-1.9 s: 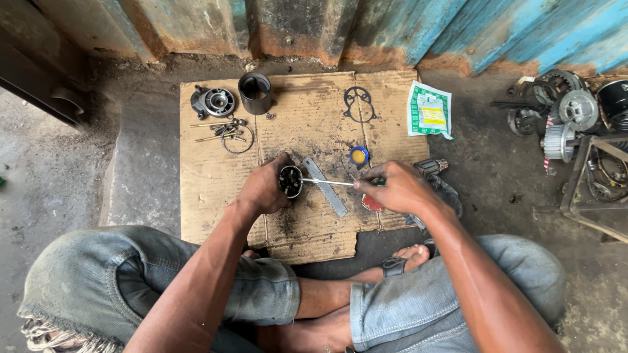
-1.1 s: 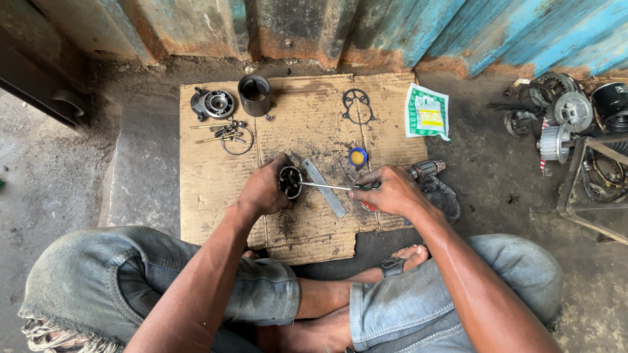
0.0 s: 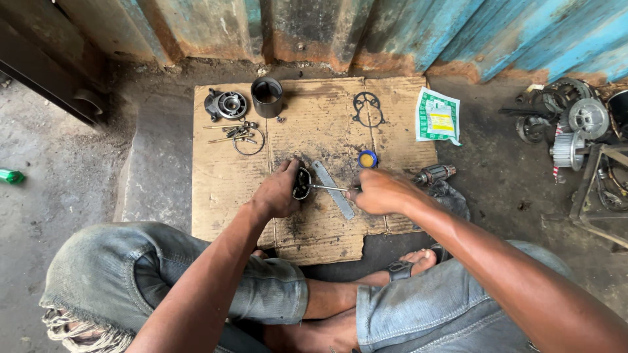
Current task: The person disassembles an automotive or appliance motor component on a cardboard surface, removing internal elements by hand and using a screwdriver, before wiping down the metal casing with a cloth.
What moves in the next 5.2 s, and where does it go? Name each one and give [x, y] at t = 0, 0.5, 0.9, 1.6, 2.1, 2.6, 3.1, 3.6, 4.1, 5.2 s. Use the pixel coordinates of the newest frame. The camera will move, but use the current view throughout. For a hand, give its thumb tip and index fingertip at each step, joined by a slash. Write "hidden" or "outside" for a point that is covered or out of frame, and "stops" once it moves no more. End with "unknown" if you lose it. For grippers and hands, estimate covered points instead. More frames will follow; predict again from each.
left hand: [303, 203]/[291, 159] [288, 201]/[291, 159] [293, 199]/[291, 158] [293, 199]/[296, 164] [291, 201]/[288, 158] [296, 199]/[290, 158] [283, 200]/[287, 160] [287, 197]/[289, 161] stops
right hand: [347, 195]/[363, 189] [373, 196]/[354, 183] [360, 183]/[351, 174] [375, 207]/[352, 184] [347, 201]/[350, 206] [361, 204]/[340, 184] [368, 210]/[351, 207] [362, 210]/[344, 199] [351, 200]/[342, 184] [366, 195]/[351, 188]

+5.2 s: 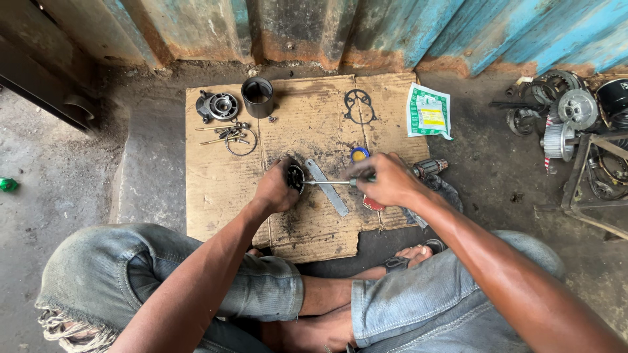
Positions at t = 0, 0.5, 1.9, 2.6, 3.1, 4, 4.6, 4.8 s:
round metal motor end cap: [294, 178] [294, 179] [294, 178] [295, 178] [295, 177] [287, 152] [315, 176] [316, 177]
green-handled screwdriver: [348, 182] [348, 181] [348, 183] [348, 183] [350, 181] [347, 209] [349, 215] [349, 215]
ring-shaped brush holder plate: hidden hidden hidden hidden hidden [287, 153] [315, 176] [316, 177]
left hand: [287, 192]/[288, 158] [288, 191]/[287, 158] [290, 193]/[290, 159] [290, 194]/[291, 162] [291, 192]/[292, 160] [295, 173]/[281, 135] [317, 201]/[316, 158] [316, 203]/[313, 160]
right hand: [363, 187]/[348, 181] [353, 190]/[344, 177] [362, 183]/[354, 177] [365, 185]/[351, 184] [354, 195]/[345, 176] [359, 217]/[360, 208] [336, 176]/[346, 172] [336, 170]/[346, 174]

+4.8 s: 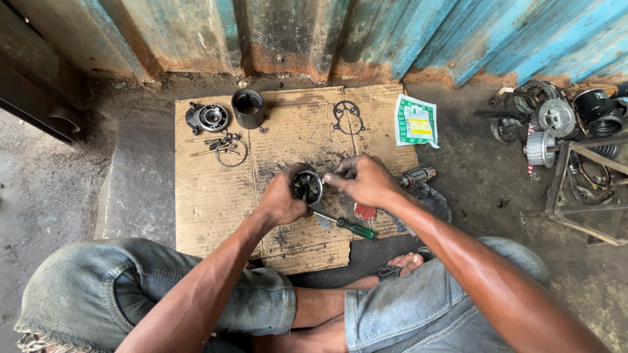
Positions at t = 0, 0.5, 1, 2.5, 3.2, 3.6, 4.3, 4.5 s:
round metal motor end cap: [307, 187] [266, 164] [290, 168] [305, 192] [304, 196] [300, 183] [284, 164] [275, 161]
ring-shaped brush holder plate: [307, 187] [264, 164] [289, 169] [305, 194] [308, 201] [325, 174] [279, 140] [272, 145]
small screw: [325, 179] [279, 136] [274, 132] [274, 132] [274, 132] [274, 132] hidden hidden
left hand: [308, 213]/[305, 170] [268, 175]/[259, 149] [302, 193]/[285, 154] [300, 214]/[303, 183] [299, 218]/[305, 174] [305, 211]/[301, 165] [297, 187]/[284, 154] [286, 159]/[286, 165]
right hand: [327, 180]/[337, 184] [278, 134]/[285, 145] [323, 172]/[326, 166] [328, 185]/[329, 194] [319, 222]/[313, 203] [334, 183]/[329, 176] [306, 157]/[295, 141] [310, 161]/[303, 165]

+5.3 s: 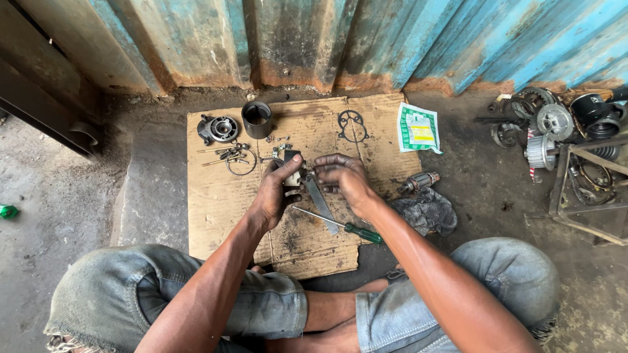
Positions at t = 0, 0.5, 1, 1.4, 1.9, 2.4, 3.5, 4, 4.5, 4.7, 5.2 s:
round metal motor end cap: [292, 170] [296, 172] [297, 173] [296, 174] [295, 173] [299, 175] [244, 154] [250, 155] [248, 140] [201, 131] [60, 173]
left hand: [297, 159]/[294, 166] [298, 160]/[298, 167] [301, 162]/[296, 168] [300, 161]/[296, 168] [300, 160]/[294, 167] [305, 165]/[288, 163] [247, 141]/[224, 162] [253, 142]/[246, 154] [254, 150]/[238, 138] [198, 144]/[186, 134] [3, 190]/outside
right hand: [322, 175]/[316, 169] [319, 171]/[314, 177] [318, 182]/[313, 174] [319, 185]/[314, 177] [317, 180]/[312, 172] [319, 179]/[316, 177] [290, 148]/[292, 146] [296, 139]/[295, 136] [237, 135]/[241, 141] [182, 122]/[189, 130] [27, 172]/[44, 161]

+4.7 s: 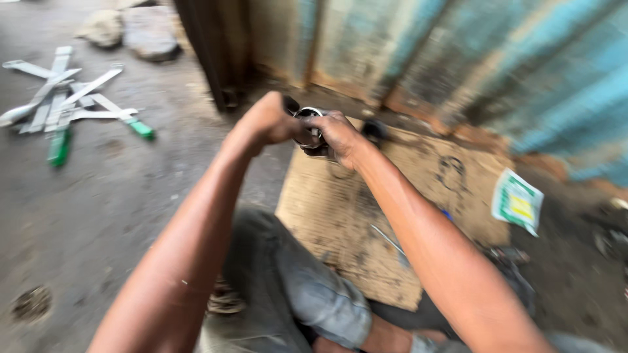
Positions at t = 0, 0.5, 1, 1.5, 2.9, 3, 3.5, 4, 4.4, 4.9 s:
round metal motor end cap: [312, 130] [179, 136] [146, 140] [133, 146] [175, 144] [186, 139] [338, 124] [434, 130] [433, 151] [430, 143]
silver ring spanner: [92, 86] [92, 86] [92, 86] [27, 88] [163, 131] [199, 129] [346, 99] [408, 120] [406, 140] [438, 187]
left hand: [306, 141]/[294, 129] [130, 138]/[112, 132] [34, 89]/outside [24, 97]/[12, 87] [138, 137]/[124, 133] [169, 139]/[162, 133] [325, 99]/[328, 89] [455, 151]/[397, 84] [437, 178]/[425, 123] [416, 134]/[431, 128]
right hand: [300, 119]/[302, 127] [158, 129]/[169, 122] [132, 150]/[138, 128] [119, 157]/[123, 136] [166, 153]/[165, 130] [180, 146]/[177, 122] [341, 89]/[329, 96] [441, 101]/[414, 109] [472, 110]/[440, 127] [487, 165]/[467, 168]

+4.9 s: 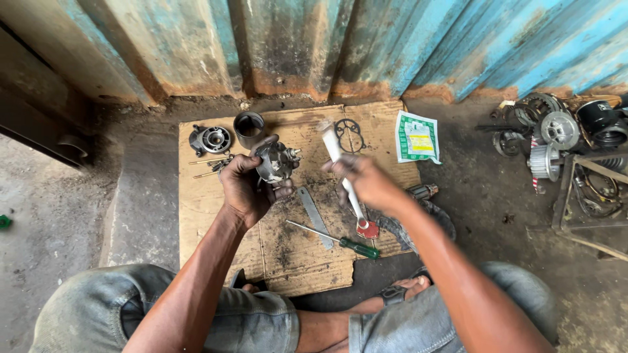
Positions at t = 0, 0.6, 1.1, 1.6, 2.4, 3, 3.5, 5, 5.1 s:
round metal motor end cap: [276, 163] [280, 165] [281, 169] [269, 173] [283, 193] [281, 179] [297, 189] [296, 188] [300, 192]
silver ring spanner: [344, 177] [326, 180] [323, 192] [325, 180] [323, 192] [341, 187] [339, 185] [345, 189] [347, 189]
left hand: [254, 160]/[278, 146] [289, 167]/[281, 151] [295, 187]/[283, 153] [263, 146]/[286, 167] [294, 167]/[299, 182] [281, 149]/[290, 168] [300, 159]/[303, 173] [301, 160]/[308, 176] [303, 162]/[310, 178]
right hand: [338, 169]/[326, 173] [325, 188]/[322, 178] [314, 192]/[309, 184] [325, 193]/[318, 184] [339, 200]/[323, 186] [325, 179]/[325, 177] [322, 184]/[317, 180] [314, 185]/[312, 179] [329, 182]/[322, 178]

